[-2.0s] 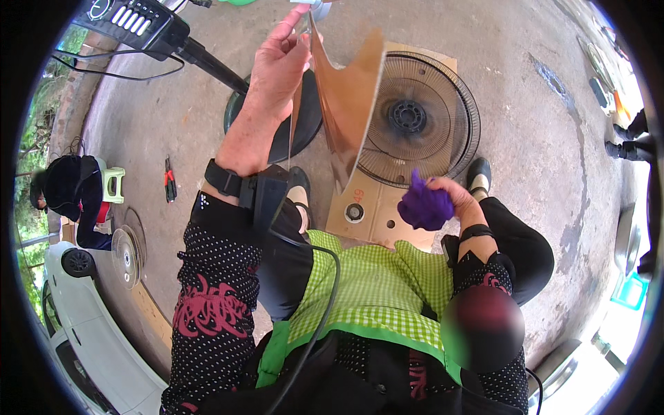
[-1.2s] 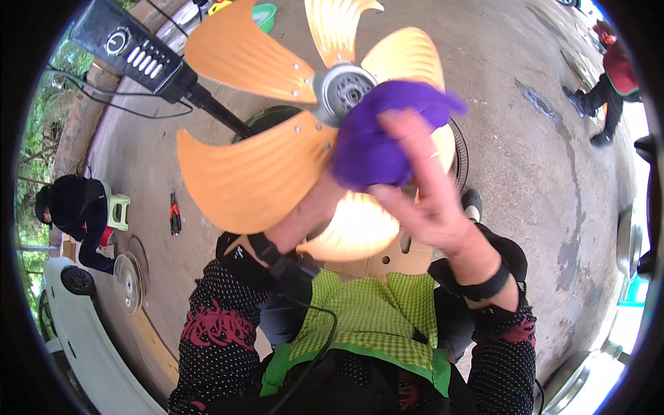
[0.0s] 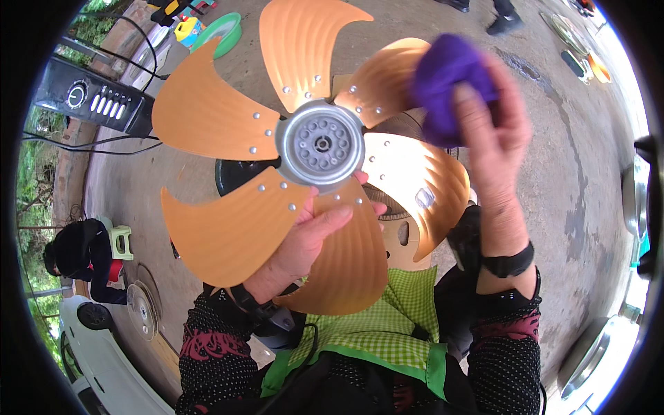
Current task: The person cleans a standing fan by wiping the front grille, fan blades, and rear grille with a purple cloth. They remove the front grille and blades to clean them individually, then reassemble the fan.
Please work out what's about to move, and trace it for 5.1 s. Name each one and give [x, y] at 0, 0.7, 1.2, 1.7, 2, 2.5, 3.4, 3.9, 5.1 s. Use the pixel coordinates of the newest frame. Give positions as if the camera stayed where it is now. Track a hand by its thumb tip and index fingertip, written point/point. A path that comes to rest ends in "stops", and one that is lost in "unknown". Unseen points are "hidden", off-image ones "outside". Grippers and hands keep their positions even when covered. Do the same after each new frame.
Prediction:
orange fan blade assembly: [323, 143] [352, 161] [295, 130] [289, 126] [257, 118] [201, 113] [284, 107] [278, 104] [297, 114]
purple cloth: [448, 87] [452, 91] [497, 92] [381, 144] [398, 132] [436, 132] [402, 140] [320, 171] [381, 135]
left hand: [347, 207]/[352, 169] [366, 232]/[380, 196] [323, 197]/[325, 155] [327, 195]/[328, 154] [299, 184]/[303, 146] [247, 152]/[235, 118] [309, 147]/[316, 127] [246, 136]/[314, 117] [316, 163]/[322, 133]
right hand: [455, 96]/[472, 57] [458, 80]/[464, 58] [537, 72]/[529, 59] [368, 165]/[358, 129] [389, 131]/[388, 103] [446, 85]/[438, 81] [418, 113]/[413, 94] [329, 213]/[315, 178] [378, 163]/[350, 132]

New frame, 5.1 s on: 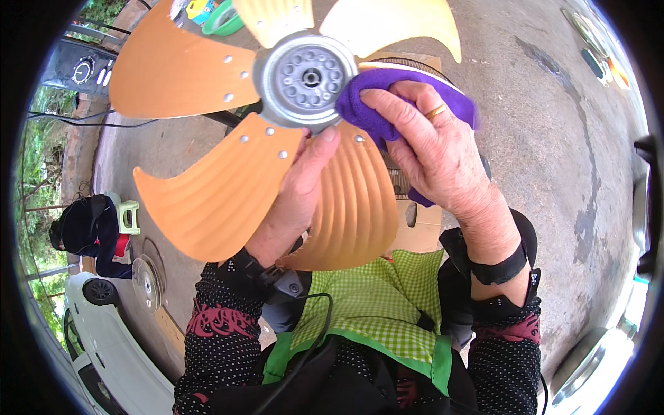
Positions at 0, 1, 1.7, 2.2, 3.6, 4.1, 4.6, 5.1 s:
orange fan blade assembly: [308, 79] [206, 79] [234, 75] [353, 99] [354, 109] [325, 83] [296, 70] [283, 69]
purple cloth: [399, 104] [460, 154] [397, 182] [293, 170] [282, 162] [319, 140] [426, 128] [535, 191]
left hand: [327, 130]/[335, 100] [234, 122]/[244, 84] [261, 115]/[267, 90] [297, 164]/[305, 149] [276, 145]/[285, 115] [295, 135]/[303, 108] [313, 117]/[320, 89] [304, 101]/[311, 77]
right hand: [394, 135]/[365, 98] [484, 86]/[444, 82] [414, 164]/[399, 135] [322, 231]/[287, 151] [332, 177]/[282, 150] [376, 162]/[343, 139] [480, 104]/[465, 87] [560, 153]/[574, 140]

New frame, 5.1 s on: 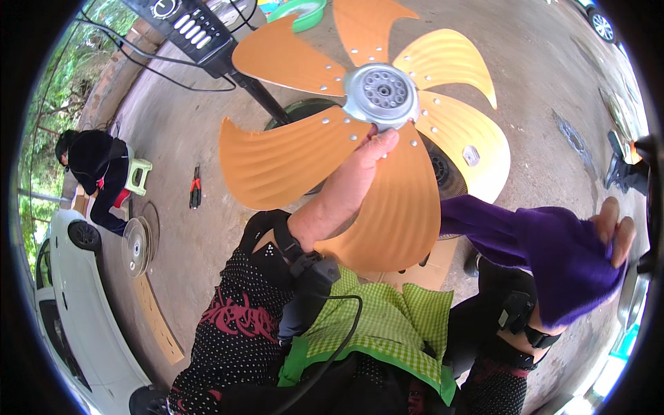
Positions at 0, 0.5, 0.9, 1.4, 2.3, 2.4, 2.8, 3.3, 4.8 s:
orange fan blade assembly: [382, 95] [366, 92] [404, 114] [417, 129] [415, 129] [412, 125] [444, 154] [433, 177] [451, 180]
purple cloth: [550, 252] [596, 280] [625, 116] [567, 123] [464, 161] [474, 173] [490, 153] [453, 172] [496, 138]
left hand: [394, 131]/[401, 111] [382, 126]/[394, 114] [416, 151]/[429, 139] [425, 165]/[439, 144] [408, 169]/[418, 150] [410, 165]/[421, 146] [433, 193]/[430, 177] [427, 203]/[427, 175] [437, 220]/[429, 195]
right hand: [574, 226]/[587, 218] [610, 245]/[618, 243] unknown

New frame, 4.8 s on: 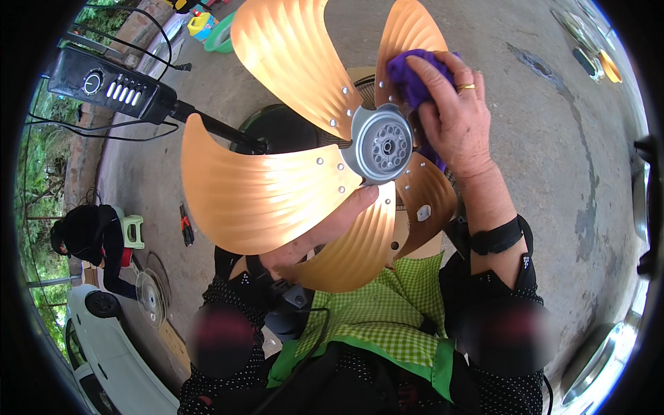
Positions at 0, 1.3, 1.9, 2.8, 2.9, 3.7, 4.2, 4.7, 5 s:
orange fan blade assembly: [382, 145] [347, 126] [339, 121] [299, 98] [296, 98] [223, 93] [324, 97] [339, 107] [353, 112]
purple cloth: [419, 85] [415, 95] [462, 98] [386, 120] [385, 119] [396, 205] [383, 136] [363, 141] [361, 167]
left hand: [375, 192]/[367, 168] [342, 173]/[355, 143] [336, 168]/[349, 138] [307, 144]/[315, 117] [302, 142]/[310, 116] [249, 121]/[256, 102] [334, 130]/[347, 112] [362, 146]/[367, 126] [378, 171]/[375, 153]
right hand: [433, 101]/[413, 60] [410, 134]/[380, 105] [485, 85]/[479, 53] [396, 170]/[374, 154] [396, 170]/[375, 156] [401, 196]/[379, 181] [379, 154]/[360, 135] [391, 117]/[365, 123] [394, 138]/[374, 138]

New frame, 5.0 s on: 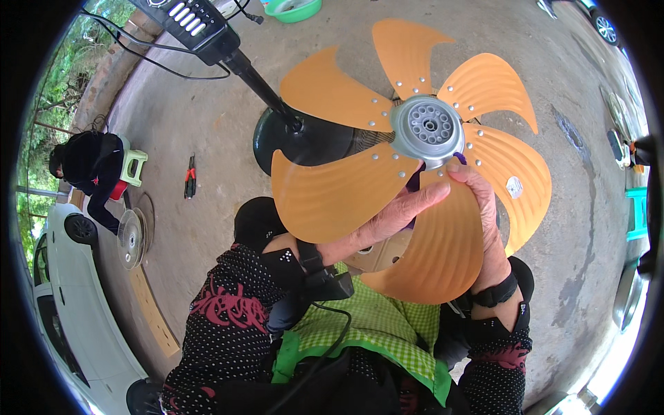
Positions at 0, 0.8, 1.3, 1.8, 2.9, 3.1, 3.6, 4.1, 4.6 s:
orange fan blade assembly: [427, 129] [498, 124] [525, 123] [489, 120] [478, 150] [455, 155] [456, 165] [472, 157] [477, 150]
purple cloth: [417, 182] hidden hidden [387, 115] [268, 91] [373, 131] [352, 112] [343, 97] [386, 136]
left hand: [435, 191]/[432, 173] [428, 201]/[430, 177] [417, 178]/[420, 156] [413, 175]/[417, 156] [248, 79]/[254, 57] [390, 152]/[407, 123] [342, 108]/[361, 79] [334, 95]/[331, 64] [408, 143]/[400, 105]
right hand: [458, 167]/[436, 159] [516, 179]/[511, 152] [520, 200]/[514, 168] [514, 203]/[506, 166] [499, 209]/[483, 156] [482, 212]/[454, 171] [486, 216]/[463, 172] [495, 206]/[477, 180] [495, 201]/[475, 173]

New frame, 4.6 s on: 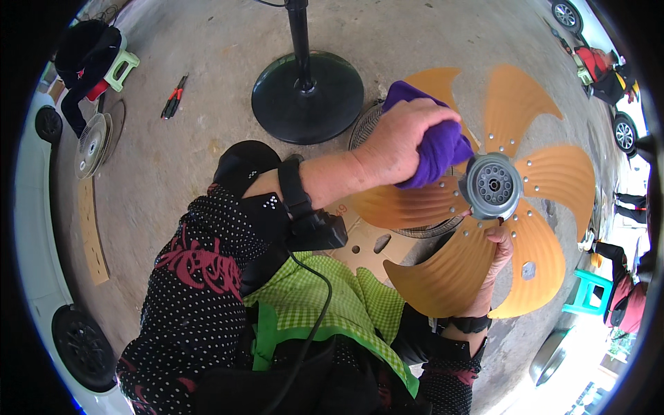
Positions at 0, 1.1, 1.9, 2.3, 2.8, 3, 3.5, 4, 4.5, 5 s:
orange fan blade assembly: [492, 186] [507, 187] [488, 194] [471, 201] [431, 208] [437, 209] [451, 205] [414, 219] [411, 219] [414, 215]
purple cloth: [431, 140] [403, 152] [423, 111] [380, 77] [418, 79] [424, 102] [431, 146] [413, 98] [395, 73] [449, 155]
left hand: [446, 155]/[458, 121] [391, 146]/[416, 136] [421, 126]/[451, 118] [381, 58]/[393, 44] [418, 87]/[436, 43] [427, 123]/[448, 84] [433, 187]/[463, 168] [396, 94]/[433, 86] [395, 60]/[399, 27] [435, 182]/[467, 191]
right hand: [491, 233]/[481, 203] [506, 233]/[499, 206] [495, 243]/[487, 205] [482, 249]/[480, 231] [454, 253]/[444, 213] [455, 255]/[445, 223] [466, 247]/[450, 226] [442, 259]/[428, 228] [439, 257]/[433, 201] [440, 254]/[434, 209]

